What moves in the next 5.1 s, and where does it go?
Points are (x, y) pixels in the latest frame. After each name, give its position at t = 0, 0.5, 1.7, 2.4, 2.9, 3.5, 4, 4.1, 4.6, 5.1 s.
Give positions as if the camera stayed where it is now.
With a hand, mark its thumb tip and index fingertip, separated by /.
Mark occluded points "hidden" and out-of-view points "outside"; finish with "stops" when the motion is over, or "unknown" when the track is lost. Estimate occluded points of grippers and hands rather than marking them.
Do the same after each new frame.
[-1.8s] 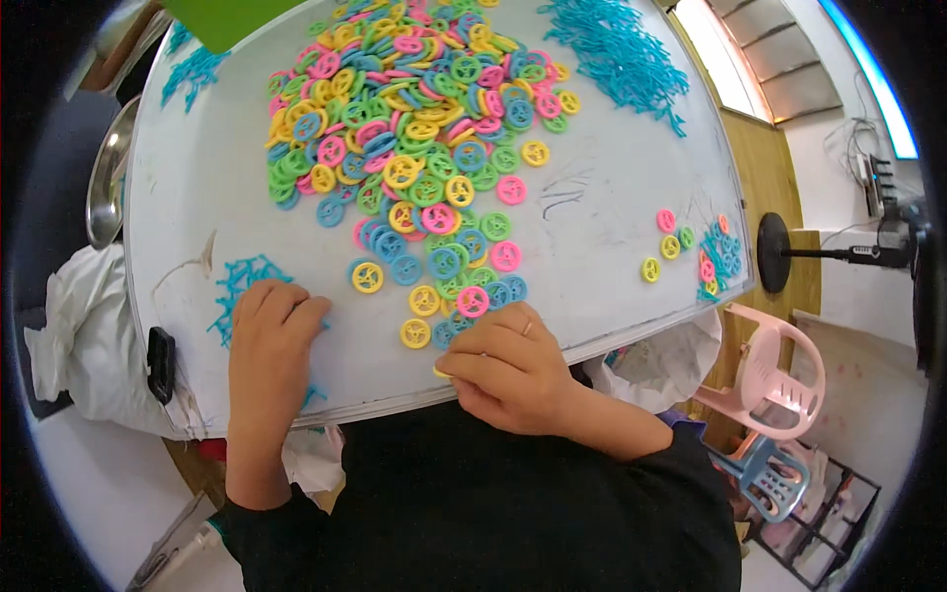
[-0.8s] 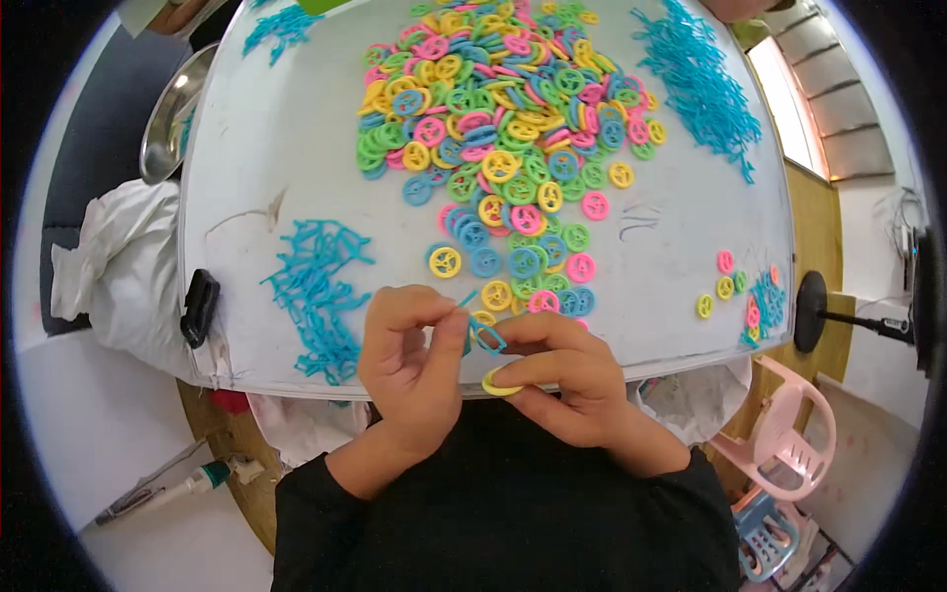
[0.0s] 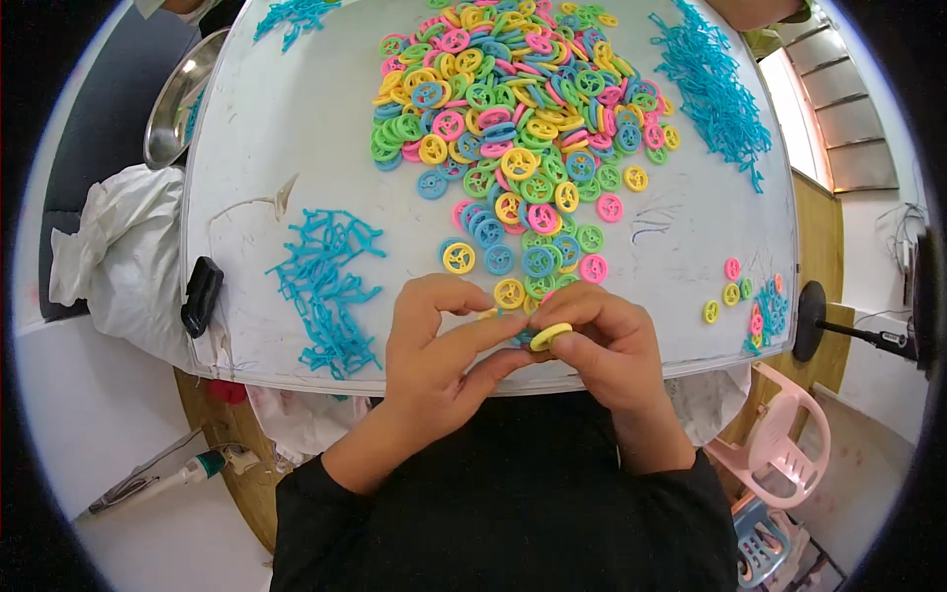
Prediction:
yellow plastic wheel: (550, 336) (544, 338) (549, 326) (543, 344) (541, 353) (534, 334) (519, 375) (515, 383) (488, 357) (504, 362)
teal toy bicycle frame: (521, 339) (519, 350) (529, 333) (526, 356) (520, 363) (515, 351) (503, 363) (522, 361) (496, 309) (510, 321)
yellow plastic wheel: (710, 311) (710, 311) (710, 311) (710, 311) (710, 311) (710, 311) (710, 311) (710, 311) (710, 310) (657, 304)
left hand: (510, 342)/(511, 313) (499, 342)/(501, 320) (518, 345)/(523, 333) (518, 364)/(512, 349) (515, 375)/(511, 357) (506, 348)/(495, 337) (504, 347)/(484, 316) (527, 360)/(512, 320) (498, 326)/(491, 297) (504, 334)/(503, 305)
right hand: (549, 348)/(542, 330) (549, 342)/(541, 330) (543, 327)/(542, 301) (533, 375)/(531, 315) (539, 378)/(528, 325) (539, 369)/(530, 319) (527, 400)/(523, 389) (535, 398)/(537, 378) (711, 310)/(725, 292) (661, 316)/(658, 299)

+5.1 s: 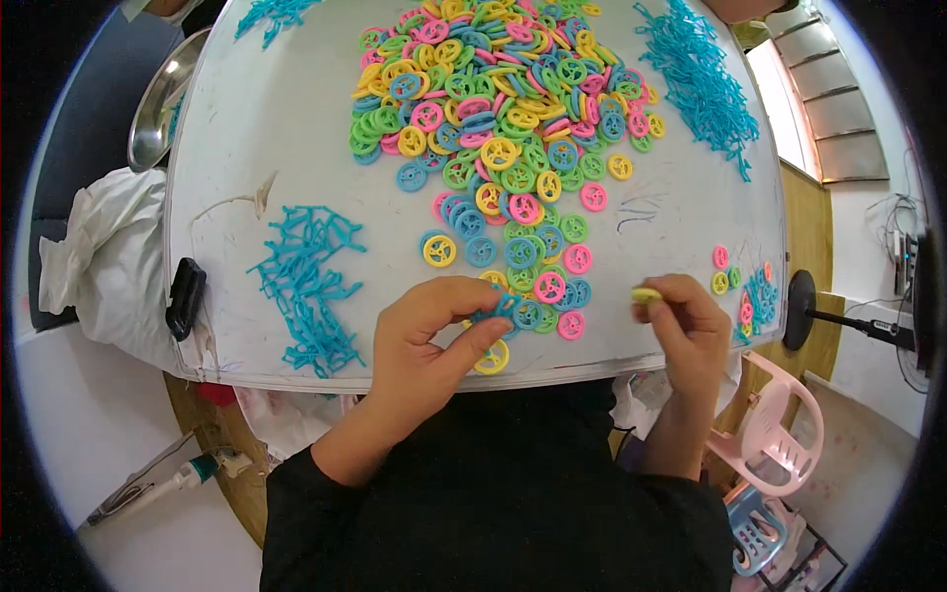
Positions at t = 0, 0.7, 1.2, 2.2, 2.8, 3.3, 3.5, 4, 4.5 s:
yellow plastic wheel: (490, 355) (495, 352) (501, 357) (453, 348) (486, 343) (497, 361) (501, 357) (501, 353) (496, 368)
teal toy bicycle frame: (496, 314) (495, 302) (506, 306) (455, 295) (491, 300) (511, 308) (508, 303) (509, 304) (501, 327)
yellow plastic wheel: (645, 295) (524, 295) (535, 306) (708, 314) stops
yellow plastic wheel: (719, 283) (719, 283) (719, 283) (719, 283) (723, 273) (537, 306) (530, 300) (532, 298) (534, 315)
left hand: (489, 327)/(488, 297) (493, 324)/(491, 301) (503, 333)/(500, 310) (448, 315)/(446, 293) (495, 314)/(487, 291) (506, 332)/(502, 307) (503, 328)/(498, 304) (506, 327)/(502, 304) (511, 342)/(491, 290)
right hand: (649, 306)/(646, 290) (530, 283)/(531, 289) (543, 296)/(540, 298) (714, 313)/(721, 303) (725, 282)/(731, 265) (546, 298)/(534, 292) (535, 289)/(531, 291) (535, 283)/(536, 288) (543, 333)/(534, 281)

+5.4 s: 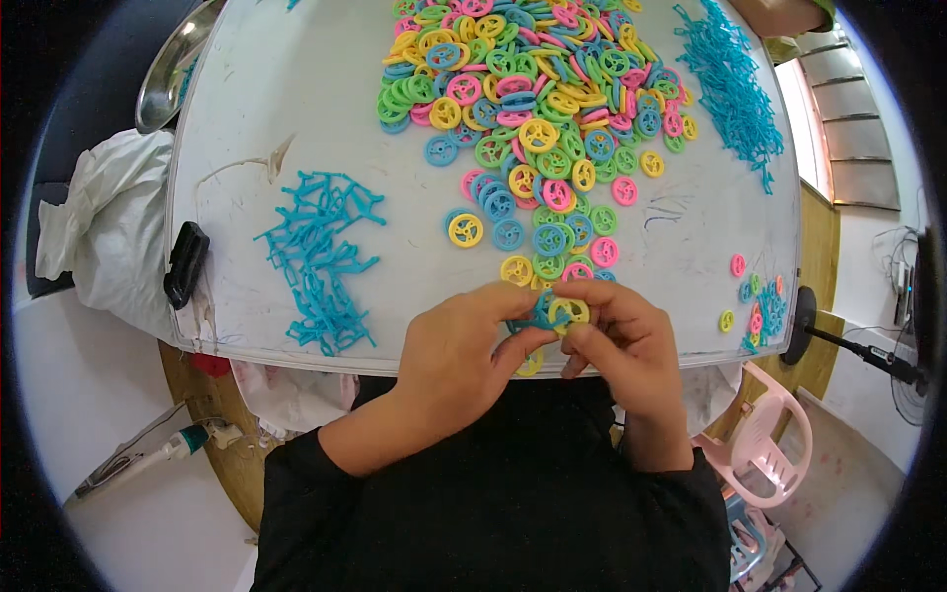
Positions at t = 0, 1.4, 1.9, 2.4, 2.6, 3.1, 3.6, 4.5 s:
yellow plastic wheel: (527, 360) (269, 434) hidden hidden hidden hidden hidden hidden
teal toy bicycle frame: (531, 320) (261, 409) hidden hidden hidden hidden hidden hidden
yellow plastic wheel: (568, 314) (283, 397) hidden hidden hidden hidden hidden hidden
teal toy bicycle frame: hidden (356, 204) (356, 204) (380, 216) (373, 178) (467, 302) (502, 285) (490, 311)
blue plastic wheel: (550, 238) (550, 238) (550, 238) (550, 238) (550, 238) (554, 247) (528, 291) (524, 300)
left hand: (538, 339)/(527, 300) (272, 424)/(263, 386) (349, 370)/(351, 349) (368, 224)/(374, 213) (365, 194)/(362, 185) (478, 319)/(477, 289) (494, 310)/(499, 275) (504, 327)/(497, 275)
right hand: (569, 329)/(557, 289) (592, 292)/(581, 266) (587, 292)/(579, 268) (610, 294)/(606, 272) (612, 273)/(609, 249) (564, 258)/(563, 226) (530, 293)/(523, 265) (536, 307)/(526, 260)

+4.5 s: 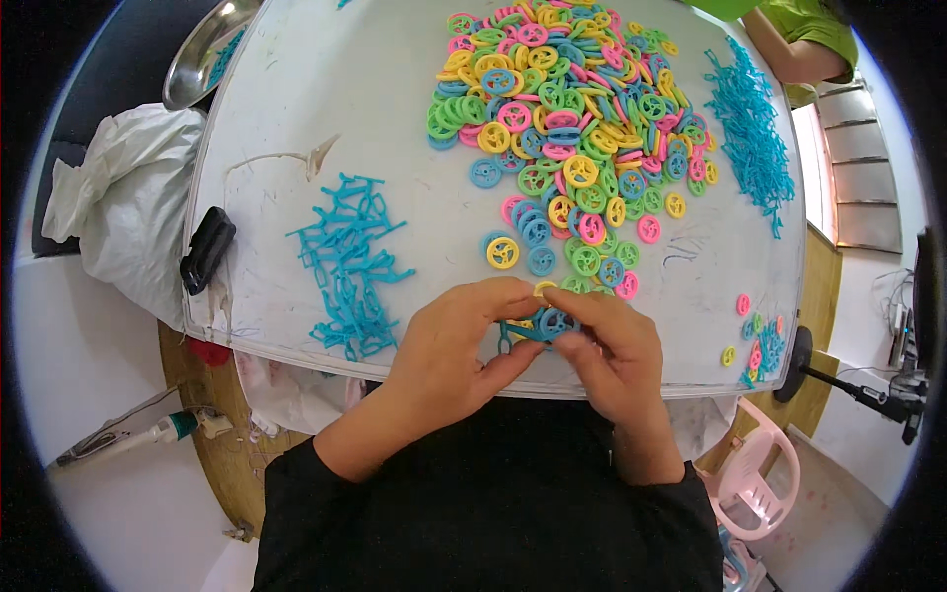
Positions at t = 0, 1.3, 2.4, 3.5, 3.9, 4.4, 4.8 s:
teal toy bicycle frame: (521, 332) (499, 337) (506, 419) (490, 337) (524, 347) (540, 347) (533, 340)
blue plastic wheel: (555, 324) (521, 329) (512, 448) (515, 374) (553, 383) (543, 361) (538, 365)
left hand: (530, 347)/(531, 298) (502, 356)/(493, 336) (507, 432)/(512, 406) (494, 345)/(498, 328) (524, 348)/(530, 326) (532, 355)/(533, 334) (524, 351)/(523, 329)
right hand: (562, 331)/(558, 286) (521, 406)/(492, 384) (540, 434)/(531, 416) (566, 338)/(560, 311) (566, 336)/(557, 322) (564, 316)/(555, 317) (557, 333)/(557, 298)

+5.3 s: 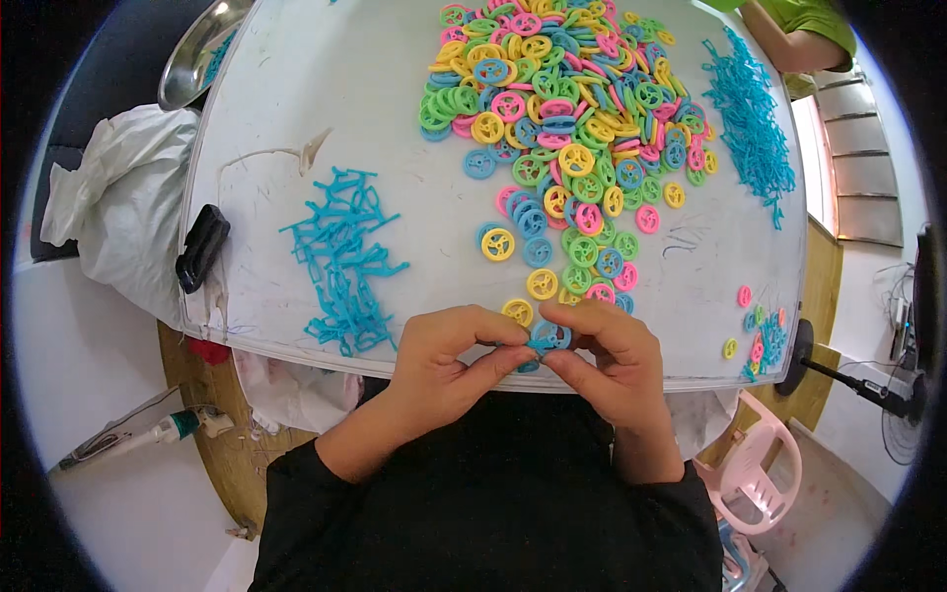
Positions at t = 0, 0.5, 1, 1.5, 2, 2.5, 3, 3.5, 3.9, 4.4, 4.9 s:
blue plastic wheel: (550, 334) (546, 332) (389, 413) hidden hidden hidden hidden hidden hidden hidden hidden
teal toy bicycle frame: (385, 266) (385, 266) (385, 266) (385, 266) (402, 261) (295, 244) (495, 326) (527, 310) (528, 319) (512, 335) (508, 333)
yellow plastic wheel: (516, 312) (516, 312) (516, 312) (516, 312) (516, 312) (515, 314) (565, 336) (553, 313) (552, 316) (546, 323) (540, 328)
left hand: (518, 357)/(517, 339) (518, 350)/(514, 336) (367, 419)/(354, 402) (326, 414)/(326, 389) (391, 278)/(396, 257) (291, 263)/(303, 235) (493, 342)/(501, 313) (516, 333)/(523, 310) (519, 338)/(520, 319) (519, 348)/(517, 308) (516, 346)/(502, 306)
right hand: (547, 364)/(542, 310) (547, 351)/(538, 308) (586, 343)/(582, 284) (583, 317)/(577, 290) (611, 309)/(608, 288) (535, 334)/(528, 298) (553, 340)/(553, 305) (556, 305)/(551, 303) (557, 304)/(553, 297) (552, 341)/(547, 295) (548, 343)/(530, 305)

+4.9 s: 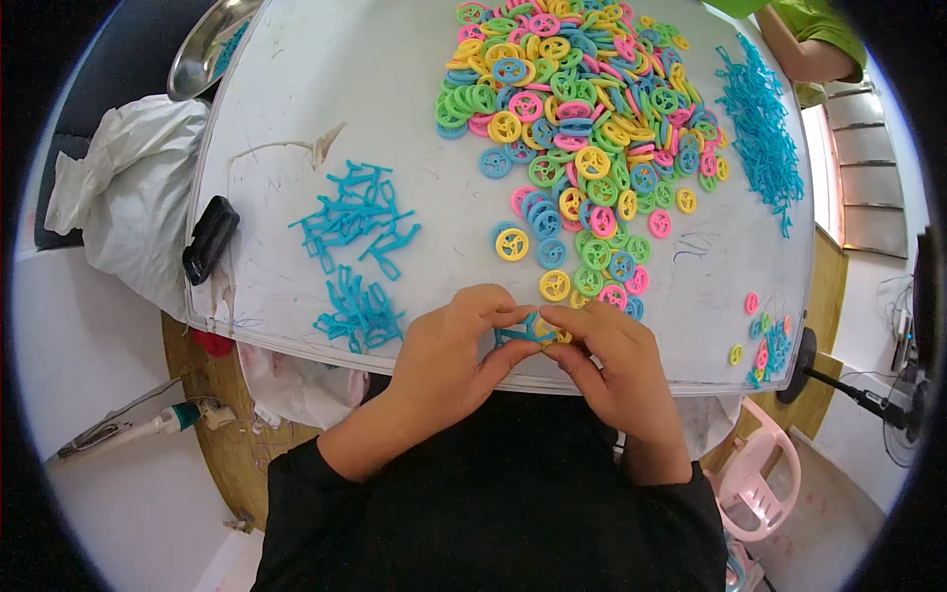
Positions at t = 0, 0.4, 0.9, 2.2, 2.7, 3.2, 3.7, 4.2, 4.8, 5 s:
teal toy bicycle frame: (521, 334) (496, 334) (526, 367) (525, 335) (540, 335) (544, 340) (536, 350) (441, 424) hidden hidden
yellow plastic wheel: (553, 330) (525, 313) hidden (544, 354) (546, 344) hidden hidden hidden hidden hidden
yellow plastic wheel: (555, 286) (555, 286) (555, 286) (555, 324) (555, 319) (557, 333) (551, 332) (470, 412) hidden hidden
left hand: (528, 347)/(516, 308) (516, 339)/(499, 313) (537, 377)/(535, 346) (515, 335)/(524, 316) (523, 340)/(525, 323) (541, 348)/(535, 336) (522, 353)/(518, 336) (432, 407)/(431, 395) (348, 404)/(353, 383) (399, 270)/(399, 246)
right hand: (560, 345)/(545, 307) (553, 370)/(548, 337) (529, 391)/(540, 361) (553, 335)/(549, 318) (551, 318)/(539, 306) (559, 328)/(563, 294) (548, 354)/(545, 306) (572, 368)/(567, 292) (604, 312)/(602, 288) (599, 316)/(597, 292)

